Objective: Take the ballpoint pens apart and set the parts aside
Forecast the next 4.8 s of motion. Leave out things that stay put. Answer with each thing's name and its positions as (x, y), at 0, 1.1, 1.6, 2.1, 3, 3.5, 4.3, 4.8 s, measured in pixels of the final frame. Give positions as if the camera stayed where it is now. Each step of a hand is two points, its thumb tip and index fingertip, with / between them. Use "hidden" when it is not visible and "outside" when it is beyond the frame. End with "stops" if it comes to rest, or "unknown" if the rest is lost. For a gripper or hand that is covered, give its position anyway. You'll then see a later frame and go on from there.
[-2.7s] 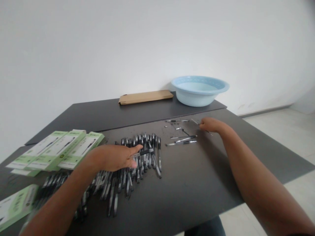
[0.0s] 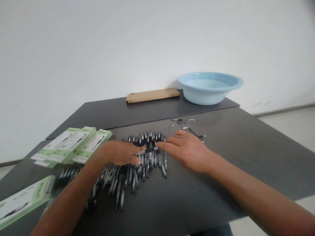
thin ink refill: (157, 148) hidden (166, 141) (166, 142) (169, 145) stops
right hand: (167, 151)/(159, 145) (196, 129)/(198, 128) (192, 128)/(192, 127) (198, 121)/(195, 120) (191, 125)/(192, 124) (191, 137)/(192, 136) (199, 119)/(196, 116) (194, 132)/(191, 130)

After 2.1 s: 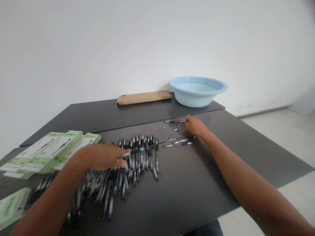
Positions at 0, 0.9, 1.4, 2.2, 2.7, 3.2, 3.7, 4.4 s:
thin ink refill: (157, 144) (159, 148) (160, 148) (159, 148) (159, 149) stops
left hand: (125, 164)/(128, 156) (125, 166)/(130, 158) (125, 166)/(125, 166) (125, 167)/(119, 173) (125, 168)/(120, 172) (126, 168)/(121, 173) (126, 168)/(125, 169) (125, 168)/(123, 171)
right hand: (188, 123)/(186, 122) (182, 127)/(183, 126) (182, 138)/(183, 138) (189, 122)/(186, 118) (185, 134)/(182, 132) (188, 125)/(188, 124) (192, 121)/(188, 119) (184, 121)/(181, 120)

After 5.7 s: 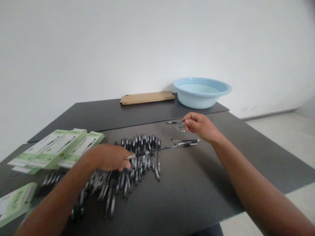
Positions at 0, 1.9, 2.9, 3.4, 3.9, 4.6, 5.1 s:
silver cone pen tip: (184, 121) (165, 141) (156, 151) (155, 152) (154, 154) (155, 156) (154, 157)
right hand: (185, 122)/(184, 123) (167, 143)/(167, 141) (159, 152)/(159, 152) (158, 155)/(157, 153) (156, 158)/(155, 156) (156, 160)/(154, 154) (153, 164)/(153, 154)

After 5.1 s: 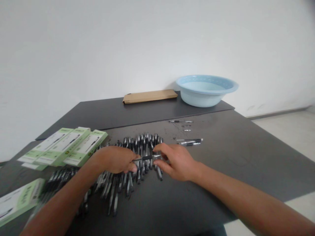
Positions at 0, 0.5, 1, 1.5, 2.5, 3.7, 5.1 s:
left hand: (134, 169)/(135, 169) (134, 169)/(137, 169) (134, 170)/(137, 169) (135, 170)/(139, 166) (134, 171)/(138, 167) (134, 167)/(136, 166) (132, 167)/(129, 170)
right hand: (155, 163)/(155, 153) (155, 165)/(155, 156) (155, 165)/(155, 158) (156, 163)/(158, 161) (158, 163)/(157, 159) (163, 141)/(163, 143) (181, 133)/(175, 134)

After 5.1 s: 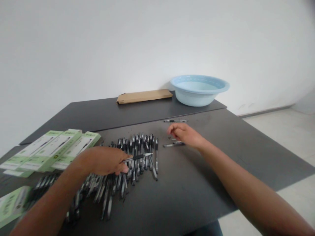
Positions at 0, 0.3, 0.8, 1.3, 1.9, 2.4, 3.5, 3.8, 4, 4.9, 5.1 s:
clear pen cap: hidden hidden hidden hidden hidden hidden (161, 143) (160, 146) (161, 143) (154, 152) (152, 154)
small silver pen part: (181, 130) (181, 130) hidden hidden (195, 125) hidden (195, 124) stops
left hand: (126, 169)/(122, 173) (126, 169)/(125, 172) (126, 169)/(127, 169) (126, 170)/(128, 170) (127, 171)/(127, 172) (126, 171)/(128, 172) (125, 167)/(124, 170) (124, 167)/(124, 169) (124, 166)/(122, 170) (127, 169)/(130, 168) (128, 170)/(134, 164)
right hand: (175, 133)/(170, 134) (193, 121)/(191, 120) (187, 127)/(186, 127) (194, 125)/(193, 126) (194, 126)/(195, 124) (183, 125)/(182, 122) (158, 151)/(161, 147) (156, 152)/(159, 147) (158, 147)/(160, 143) (152, 157)/(153, 155) (150, 159)/(151, 156)

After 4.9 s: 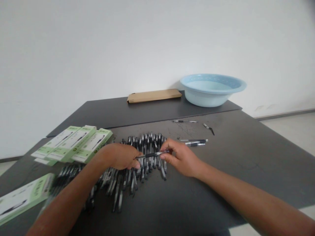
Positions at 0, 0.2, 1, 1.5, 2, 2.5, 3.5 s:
clear pen barrel with black grip: (146, 156) (146, 156) (144, 163) (149, 165) (145, 163) (137, 150) (137, 150)
clear pen cap: (165, 151) (162, 153) (156, 162) hidden hidden hidden (149, 142)
left hand: (137, 166)/(140, 165) (139, 166)/(143, 161) (136, 169)/(143, 163) (140, 171)/(145, 168) (137, 172)/(145, 153) (133, 174)/(142, 154) (135, 178)/(147, 159)
right hand: (162, 156)/(163, 154) (160, 157)/(161, 155) (155, 168)/(157, 166) (153, 173)/(154, 166) (157, 159)/(159, 158) (148, 141)/(147, 140) (200, 136)/(200, 138)

